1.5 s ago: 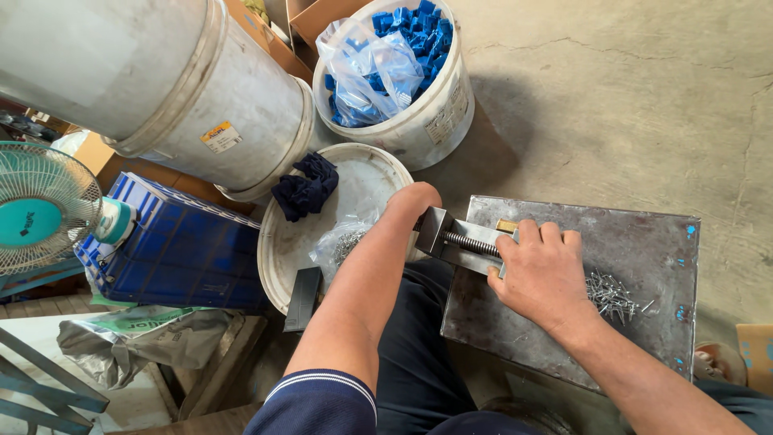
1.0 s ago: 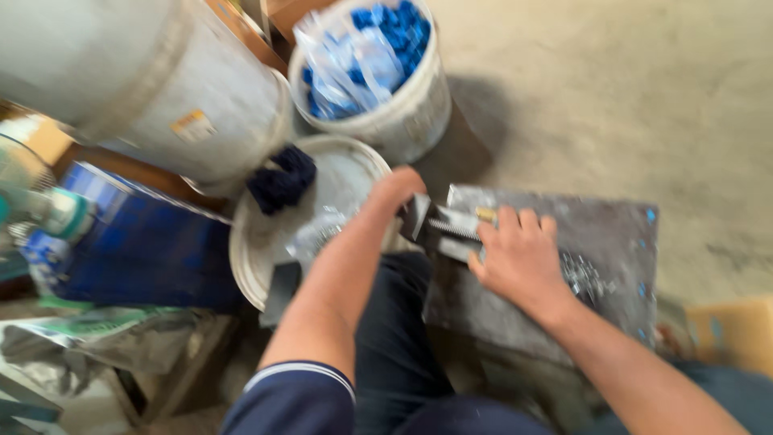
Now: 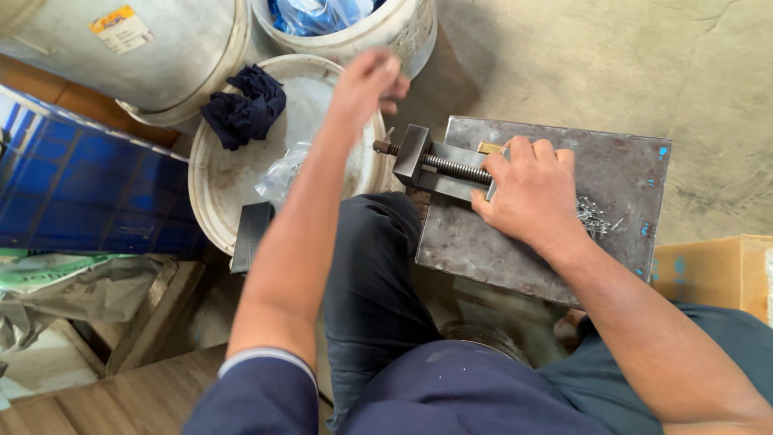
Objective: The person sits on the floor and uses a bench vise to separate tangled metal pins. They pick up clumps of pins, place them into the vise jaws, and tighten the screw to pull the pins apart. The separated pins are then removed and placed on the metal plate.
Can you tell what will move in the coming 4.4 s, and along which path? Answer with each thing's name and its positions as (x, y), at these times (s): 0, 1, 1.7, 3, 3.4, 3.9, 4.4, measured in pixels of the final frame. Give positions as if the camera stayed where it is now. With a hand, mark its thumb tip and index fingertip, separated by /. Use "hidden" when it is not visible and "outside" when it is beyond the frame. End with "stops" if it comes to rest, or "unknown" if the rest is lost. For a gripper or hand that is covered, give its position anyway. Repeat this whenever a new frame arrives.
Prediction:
vise screw handle: (382, 147) (379, 135) (379, 131) (385, 138) stops
batch of metal pins: hidden (532, 171) (532, 171) (532, 171) (532, 171) (492, 214) (491, 210)
left hand: (394, 66)/(398, 60) (369, 136)/(359, 114) (366, 116)/(367, 111) (390, 176)/(406, 181) (483, 174)/(540, 215) (481, 165)/(541, 202) (487, 168)/(538, 201)
right hand: (476, 194)/(489, 168) (560, 212)/(588, 164) (554, 201)/(573, 161) (528, 218)/(575, 136) (509, 226)/(544, 142) (507, 252)/(531, 170) (509, 233)/(531, 160)

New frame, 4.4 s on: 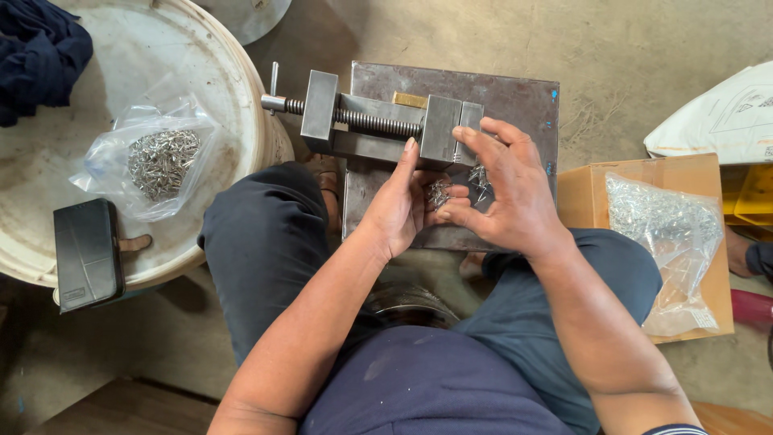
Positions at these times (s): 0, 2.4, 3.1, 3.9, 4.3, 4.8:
left hand: (407, 139)/(456, 170) (123, 112)/(151, 125) (173, 157)/(174, 159) (471, 197)/(470, 190) (474, 197)/(475, 194) (472, 197)/(472, 198)

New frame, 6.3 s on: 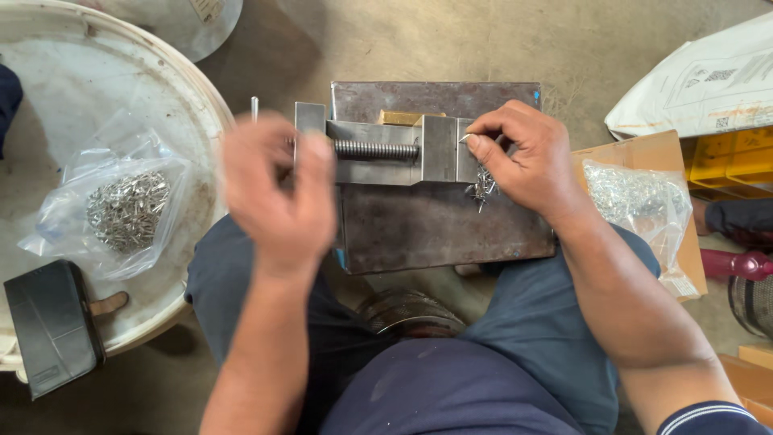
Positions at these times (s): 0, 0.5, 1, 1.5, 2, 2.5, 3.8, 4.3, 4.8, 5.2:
vise screw handle: (255, 111) (251, 116) (264, 135) (253, 128) (246, 125) (252, 137) (249, 142) (254, 143) (251, 132) (249, 138)
single metal pin: hidden hidden hidden hidden (524, 166) (522, 170) (452, 133) stops
left hand: (323, 143)/(300, 136) (270, 98)/(266, 104) (246, 98)/(266, 110) (245, 123)/(243, 100) (176, 82)/(182, 78) (177, 77)/(183, 73) (229, 79)/(225, 87) (229, 79)/(225, 86) (209, 67)/(204, 78) (204, 68)/(202, 81)
right hand: (476, 139)/(478, 132) (488, 140)/(489, 129) (540, 176)/(543, 160) (543, 168)/(544, 154) (530, 173)/(530, 162) (524, 175)/(526, 167) (467, 126)/(467, 133) (487, 133)/(488, 132) (525, 184)/(528, 172) (513, 179)/(520, 180)

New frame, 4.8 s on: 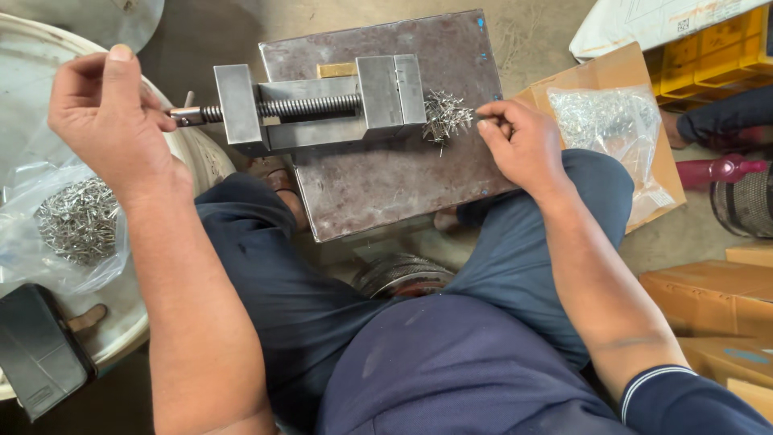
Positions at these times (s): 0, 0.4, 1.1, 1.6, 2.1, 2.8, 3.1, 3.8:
vise screw handle: (186, 116) (186, 122) (206, 128) stops
small clump of metal pins: hidden hidden hidden hidden hidden (428, 173) (426, 175) (446, 164)
left hand: (124, 52)/(121, 65) (118, 54)/(120, 69) (430, 185)/(409, 160) (431, 157)/(437, 159) (417, 156)/(429, 162) (389, 135)/(432, 148) (389, 135)/(433, 148) (440, 158)/(442, 179)
right hand: (485, 125)/(486, 112) (471, 123)/(479, 121) (468, 134)/(473, 134) (447, 163)/(452, 158) (470, 151)/(473, 143) (445, 166)/(441, 154) (444, 173)/(436, 160) (452, 174)/(453, 173)

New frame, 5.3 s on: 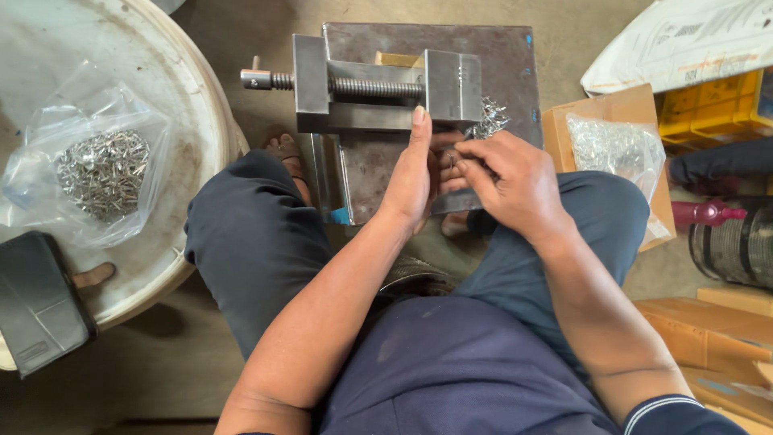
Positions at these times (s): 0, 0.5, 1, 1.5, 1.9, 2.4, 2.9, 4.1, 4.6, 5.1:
small clump of metal pins: (448, 161) (459, 156) (471, 151) (483, 147) (480, 147) (461, 133) (467, 132) stops
single metal pin: hidden hidden hidden hidden hidden (482, 117) (472, 130) (466, 76) hidden hidden
single metal pin: hidden hidden hidden hidden hidden hidden hidden hidden (474, 130) (471, 70)
left hand: (414, 114)/(463, 137) (450, 129)/(470, 136) (475, 140)/(479, 139) (477, 153)/(481, 159) (471, 144)/(472, 161) (456, 130)/(461, 149) (458, 131)/(467, 144) (457, 130)/(464, 145) (457, 130)/(466, 144) (461, 131)/(470, 144)
right hand: (464, 162)/(464, 147) (465, 166)/(471, 159) (470, 171)/(475, 162) (500, 143)/(496, 146) (490, 153)/(487, 145) (504, 112)/(498, 110) (489, 125)/(486, 122) (495, 82)/(497, 65) (481, 125)/(486, 120) (481, 67)/(485, 63)

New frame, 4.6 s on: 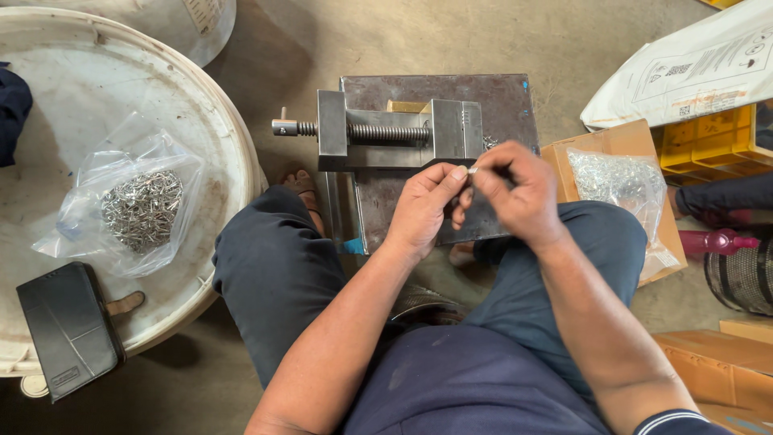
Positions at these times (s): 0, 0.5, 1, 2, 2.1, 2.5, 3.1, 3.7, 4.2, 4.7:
small clump of metal pins: (470, 170) (472, 171) (467, 169) (483, 187) (482, 186) (478, 178) (481, 176) (471, 174) (472, 174) (478, 178)
single metal pin: (473, 169) (470, 117) (461, 123) hidden hidden hidden hidden hidden hidden hidden
single metal pin: hidden hidden hidden hidden (482, 185) (484, 161) (467, 118) (464, 124) hidden hidden
single metal pin: hidden hidden hidden hidden hidden hidden hidden (483, 181) (493, 186) (497, 188)
left hand: (458, 169)/(467, 182) (462, 170)/(471, 181) (458, 170)/(465, 182) (478, 187)/(483, 193) (474, 185)/(478, 198) (468, 181)/(476, 193) (473, 179)/(477, 189) (461, 174)/(465, 185) (465, 175)/(468, 183) (472, 181)/(473, 185)
right hand: (480, 165)/(485, 161) (477, 115)/(482, 111) (515, 162)/(516, 154) (500, 188)/(496, 193) (494, 186)/(490, 190) (494, 161)/(495, 156) (476, 114)/(478, 107) (492, 189)/(494, 177) (497, 193)/(501, 181) (498, 189)/(503, 186)

